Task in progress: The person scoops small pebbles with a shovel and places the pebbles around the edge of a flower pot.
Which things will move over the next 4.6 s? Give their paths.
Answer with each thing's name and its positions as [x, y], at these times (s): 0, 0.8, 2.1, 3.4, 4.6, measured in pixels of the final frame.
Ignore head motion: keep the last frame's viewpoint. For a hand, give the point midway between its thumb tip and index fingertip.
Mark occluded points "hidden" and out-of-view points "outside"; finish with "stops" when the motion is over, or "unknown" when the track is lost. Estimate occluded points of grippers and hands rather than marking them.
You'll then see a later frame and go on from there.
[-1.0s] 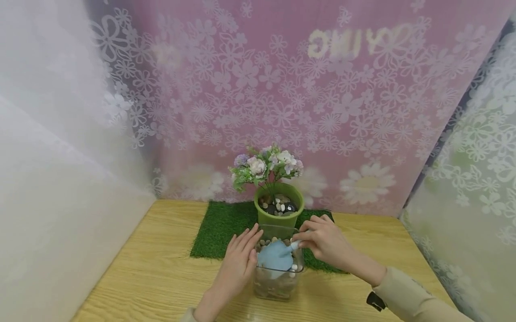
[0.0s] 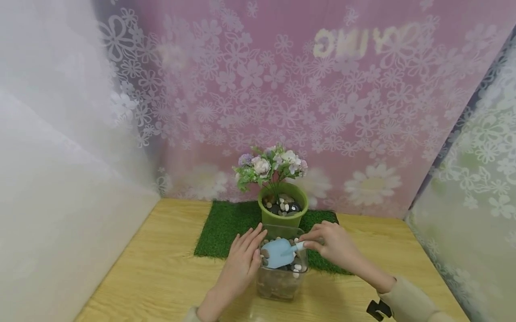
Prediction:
small light blue shovel: [281, 252] [299, 238] [316, 191] [312, 196] [297, 229]
right hand: [306, 243] [327, 235] [334, 187] [339, 196] [319, 214]

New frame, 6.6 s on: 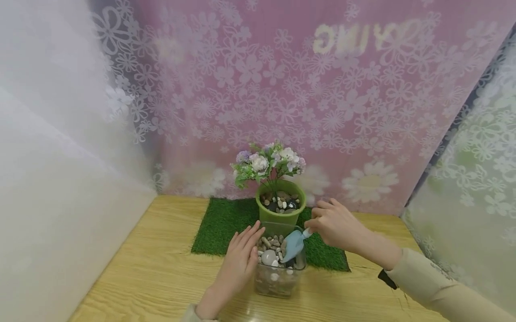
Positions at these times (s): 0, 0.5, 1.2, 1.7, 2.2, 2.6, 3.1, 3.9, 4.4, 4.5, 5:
small light blue shovel: [295, 242] [294, 244] [291, 240] [289, 239] [291, 241] [291, 241] [290, 234] [284, 242] [283, 243] [283, 243] [278, 244]
right hand: [313, 227] [313, 231] [312, 227] [312, 225] [312, 226] [311, 227] [317, 223] [306, 230] [307, 232] [308, 232] [304, 234]

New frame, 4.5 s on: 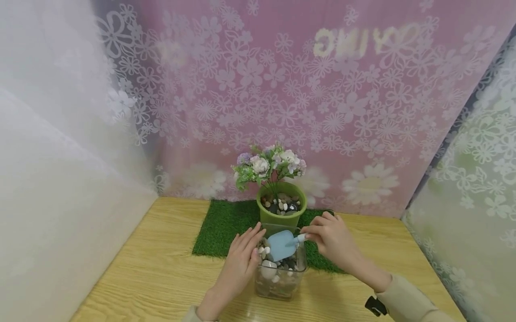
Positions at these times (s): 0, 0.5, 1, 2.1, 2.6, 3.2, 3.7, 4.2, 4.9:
small light blue shovel: [284, 244] [278, 245] [286, 242] [314, 199] [315, 198] [315, 190] [310, 199] [298, 224] [295, 244]
right hand: [309, 233] [304, 236] [314, 236] [341, 199] [334, 193] [336, 186] [341, 199] [329, 216] [315, 230]

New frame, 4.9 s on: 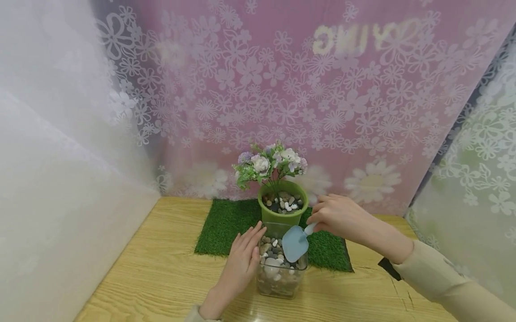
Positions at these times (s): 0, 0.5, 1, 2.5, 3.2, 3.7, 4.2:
small light blue shovel: [296, 242] [295, 249] [283, 243] [281, 244] [281, 247] [292, 243] [293, 243]
right hand: [316, 229] [312, 232] [307, 235] [307, 234] [309, 238] [324, 238] [325, 238]

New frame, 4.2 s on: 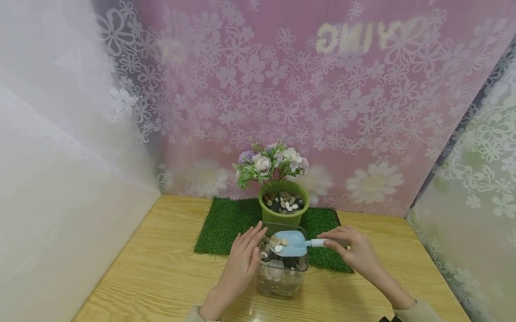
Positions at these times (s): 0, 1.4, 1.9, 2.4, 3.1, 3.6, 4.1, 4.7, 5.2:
small light blue shovel: [293, 243] [296, 188] [305, 188] [313, 195] [302, 225] [294, 238] [292, 239] [294, 242] [292, 250]
right hand: [326, 239] [313, 186] [324, 189] [342, 196] [334, 216] [312, 224] [314, 223] [313, 227] [311, 234]

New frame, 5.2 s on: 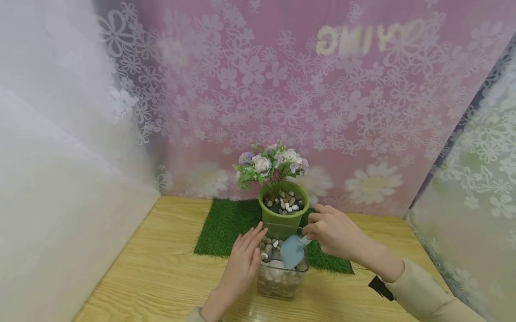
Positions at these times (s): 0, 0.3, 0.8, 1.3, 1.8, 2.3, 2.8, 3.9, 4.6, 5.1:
small light blue shovel: [293, 250] [291, 251] [287, 250] [285, 248] [284, 246] [283, 249] [281, 247] [283, 244] [298, 244] [302, 221]
right hand: [311, 234] [310, 237] [309, 238] [306, 234] [308, 231] [305, 234] [302, 233] [310, 231] [329, 237] [336, 218]

